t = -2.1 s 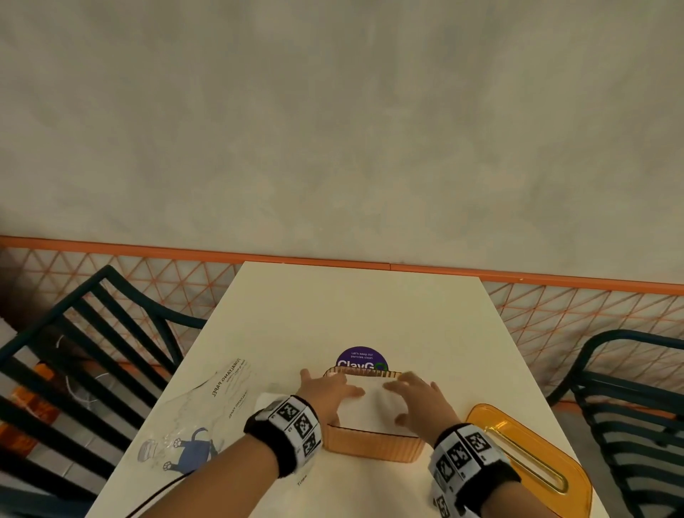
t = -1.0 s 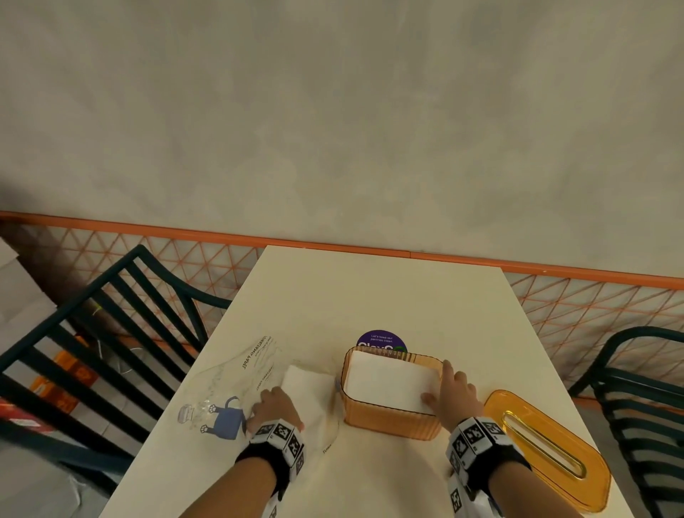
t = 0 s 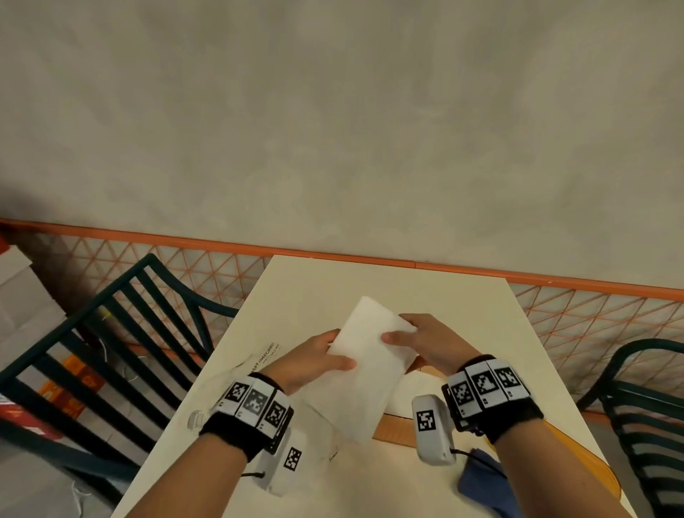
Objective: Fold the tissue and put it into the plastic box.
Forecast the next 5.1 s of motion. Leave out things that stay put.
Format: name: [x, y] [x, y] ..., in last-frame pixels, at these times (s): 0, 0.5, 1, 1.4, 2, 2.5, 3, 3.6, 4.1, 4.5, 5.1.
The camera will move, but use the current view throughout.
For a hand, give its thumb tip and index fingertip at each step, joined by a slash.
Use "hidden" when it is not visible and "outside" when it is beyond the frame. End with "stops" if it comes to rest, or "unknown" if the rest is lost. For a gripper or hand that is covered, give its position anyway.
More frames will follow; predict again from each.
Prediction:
white folded tissue: [361, 368] [401, 355] [410, 381] [401, 384] [415, 394] [415, 394] [415, 394] [415, 394] [415, 394] [415, 394] hidden
white folded tissue: [312, 443] [312, 443] [312, 443] [312, 443] [312, 443] [316, 411] [310, 415] [383, 359] [403, 348] [417, 372] [420, 382]
left hand: [356, 360]/[359, 337] [355, 346]/[347, 312] [365, 373]/[388, 352] [363, 405]/[388, 377] [308, 403]/[281, 394] [310, 416]/[283, 407] [307, 403]/[295, 399] [367, 346]/[366, 334] [380, 332]/[385, 331] [372, 361]/[365, 348] [378, 394]/[391, 365]
right hand: [380, 333]/[380, 329] [435, 353]/[434, 353] [443, 388]/[447, 370] [432, 412]/[408, 378] [444, 390]/[452, 362] [447, 398]/[459, 375] [447, 396]/[463, 370] [393, 333]/[392, 323] [422, 335]/[428, 333] [445, 364]/[455, 361] [440, 385]/[443, 355]

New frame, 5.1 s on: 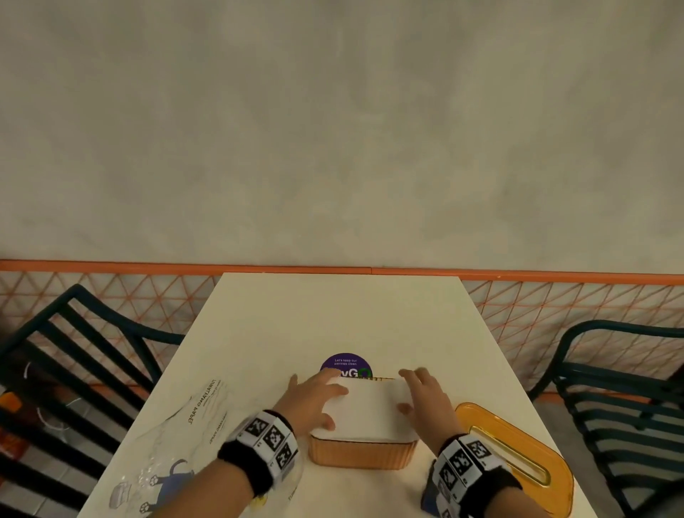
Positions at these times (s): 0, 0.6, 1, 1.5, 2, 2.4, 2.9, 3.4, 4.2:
white folded tissue: [366, 409] [355, 407] [358, 412] [342, 406] [372, 402] [394, 395] [396, 388] [392, 385] [389, 383]
left hand: [333, 418]/[346, 384] [325, 430]/[352, 404] [358, 433]/[346, 413] [354, 416]/[350, 410] [362, 432]/[356, 404] [364, 419]/[356, 404] [357, 425]/[348, 378] [352, 396]/[349, 391] [346, 424]/[352, 398]
right hand: [396, 400]/[397, 367] [392, 431]/[365, 405] [382, 430]/[368, 401] [389, 424]/[381, 415] [390, 423]/[383, 417] [391, 421]/[388, 418] [389, 430]/[375, 367] stops

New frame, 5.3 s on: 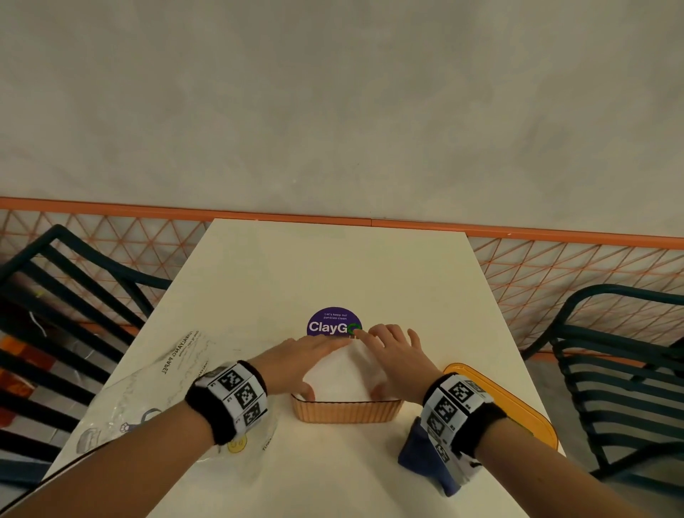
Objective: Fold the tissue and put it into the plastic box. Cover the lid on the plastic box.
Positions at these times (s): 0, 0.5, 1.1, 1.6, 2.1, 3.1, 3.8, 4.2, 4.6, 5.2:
orange slotted lid: [510, 406] [510, 406] [510, 406] [510, 406] [510, 406] [478, 411] [403, 351] [357, 361] [347, 364] [346, 368]
white folded tissue: [344, 375] [345, 373] [347, 375] [350, 372] [352, 372] [379, 373] [380, 377] [355, 365] stops
left hand: [317, 393]/[348, 334] [331, 358]/[331, 337] [320, 404]/[325, 388] [328, 362]/[322, 361] [319, 390]/[315, 370] [339, 390]/[376, 368] [348, 388]/[377, 370] [318, 397]/[322, 383] [292, 367]/[297, 354] [295, 366]/[305, 349]
right hand: [373, 392]/[357, 329] [371, 394]/[355, 319] [375, 382]/[367, 359] [377, 368]/[378, 367] [375, 352]/[385, 353] [450, 396]/[470, 349] [402, 391]/[411, 299] [363, 405]/[346, 315] [352, 408]/[330, 321] [339, 399]/[331, 319]

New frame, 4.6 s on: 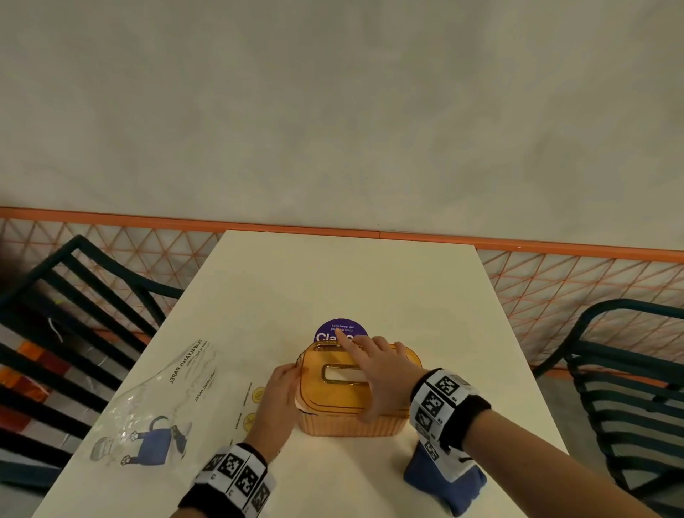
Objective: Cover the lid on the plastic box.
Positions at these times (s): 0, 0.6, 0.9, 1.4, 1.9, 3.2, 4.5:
white folded tissue: [345, 374] [345, 374] [345, 374] [345, 374] [350, 378] [364, 376] [353, 374]
left hand: [298, 378]/[304, 365] [301, 377]/[311, 360] [339, 394]/[340, 391] [348, 396]/[343, 393] [346, 377]/[345, 379] [354, 371]/[356, 373] [323, 378]/[326, 365]
right hand: [357, 421]/[336, 333] [344, 412]/[337, 330] [394, 360]/[392, 355] [375, 366]/[384, 365] [365, 368]/[364, 365] [377, 365]/[369, 353] [385, 373]/[383, 364]

